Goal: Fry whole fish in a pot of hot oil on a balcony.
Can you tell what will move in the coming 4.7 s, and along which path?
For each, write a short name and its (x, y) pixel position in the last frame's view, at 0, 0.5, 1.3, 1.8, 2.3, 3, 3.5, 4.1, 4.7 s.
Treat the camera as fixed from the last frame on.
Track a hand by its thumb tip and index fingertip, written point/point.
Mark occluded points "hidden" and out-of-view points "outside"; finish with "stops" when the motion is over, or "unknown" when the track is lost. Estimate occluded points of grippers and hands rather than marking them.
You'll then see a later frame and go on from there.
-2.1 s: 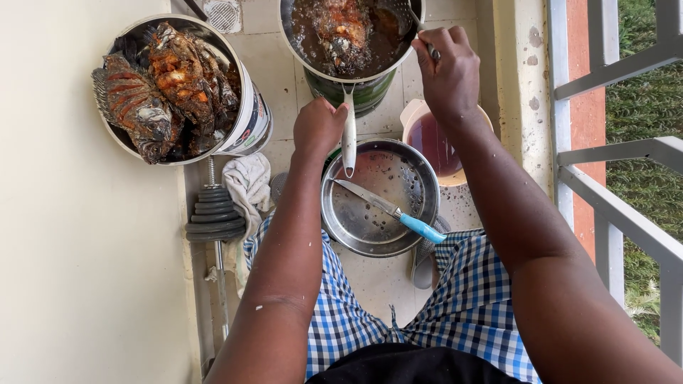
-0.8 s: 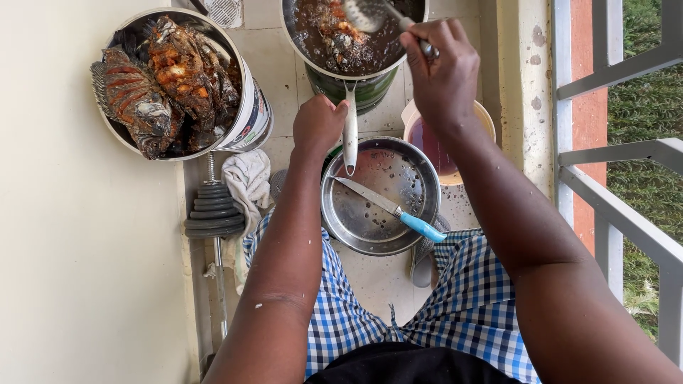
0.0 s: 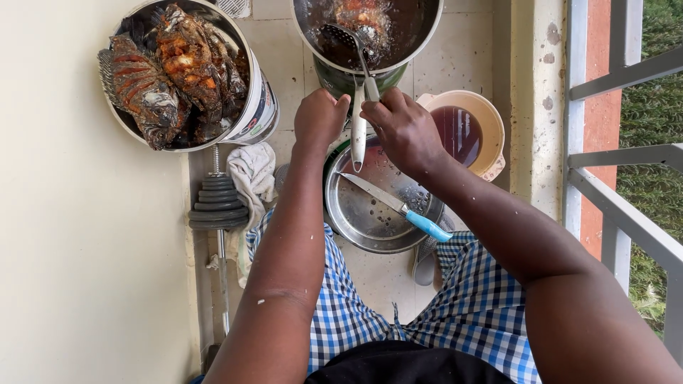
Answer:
metal slotted spoon: (362, 60) (382, 48) (403, 24) (440, 8) (435, 11) (428, 13) (422, 14) (428, 13) (477, 18)
right hand: (370, 122)/(366, 108) (383, 100)/(390, 89) (422, 55)/(433, 53) (441, 21)/(451, 17) (441, 21)/(448, 23) (424, 37)/(431, 29) (419, 43)/(427, 36) (425, 39)/(432, 31) (458, 4)/(463, 7)

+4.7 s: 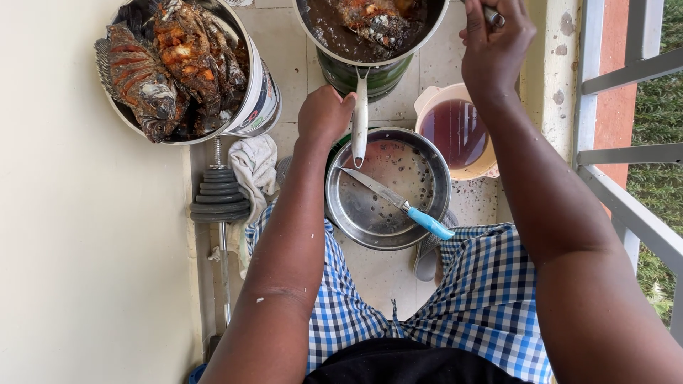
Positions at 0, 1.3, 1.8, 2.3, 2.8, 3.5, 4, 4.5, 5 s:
metal slotted spoon: (486, 13) (472, 11) (482, 9) (508, 5) (404, 4) (421, 4) (459, 9) (431, 3) (414, 8)
right hand: outside/(472, 2) (456, 1)/(465, 3) outside outside outside outside/(484, 9) (450, 7)/(459, 10) outside/(475, 4) outside

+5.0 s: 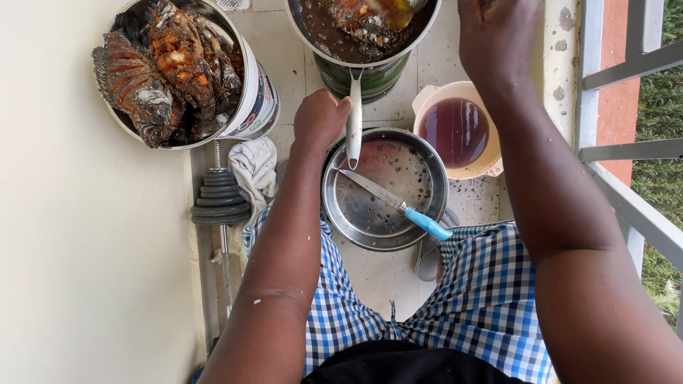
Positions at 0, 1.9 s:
metal slotted spoon: (408, 6) (460, 5)

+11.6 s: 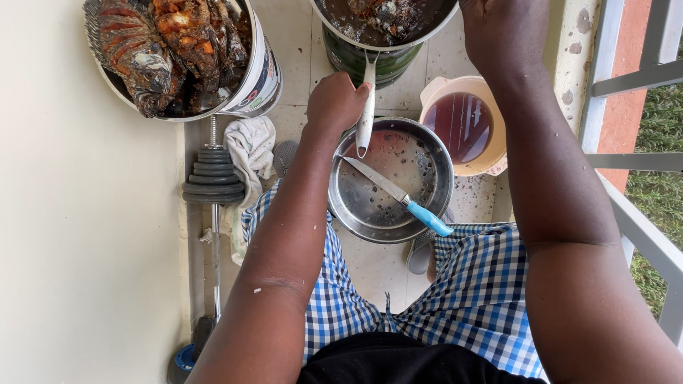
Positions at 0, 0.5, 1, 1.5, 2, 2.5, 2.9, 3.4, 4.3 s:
metal slotted spoon: hidden hidden hidden (512, 25) (426, 26) (392, 33) (375, 44) (395, 50) (423, 29)
left hand: (369, 86)/(348, 94) (368, 86)/(348, 96) (370, 86)/(350, 95) (370, 84)/(355, 95) (352, 88)/(343, 91) (346, 103)/(340, 106) (349, 125)/(346, 124) (300, 110)/(315, 106) (305, 69)/(325, 64)

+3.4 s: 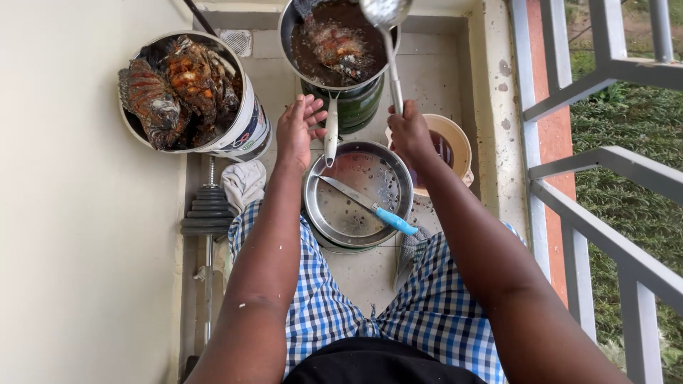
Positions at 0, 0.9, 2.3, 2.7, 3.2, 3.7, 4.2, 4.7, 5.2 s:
metal slotted spoon: (390, 51) (415, 37) (423, 30) (431, 29) (427, 27) (384, 25) (320, 23) (310, 17) (302, 15)
left hand: (299, 95)/(312, 96) (308, 56)/(325, 60) (310, 52)/(328, 57) (311, 51)/(328, 57) (314, 51)/(331, 57) (300, 49)/(320, 50) (251, 65)/(255, 61) (248, 65)/(251, 63) (250, 59)/(253, 59)
right hand: (391, 116)/(391, 112) (421, 84)/(429, 86) (426, 76)/(439, 65) (434, 71)/(441, 65) (436, 72)/(445, 62) (396, 70)/(410, 51) (358, 65)/(362, 44) (356, 56)/(359, 35) (342, 54)/(345, 34)

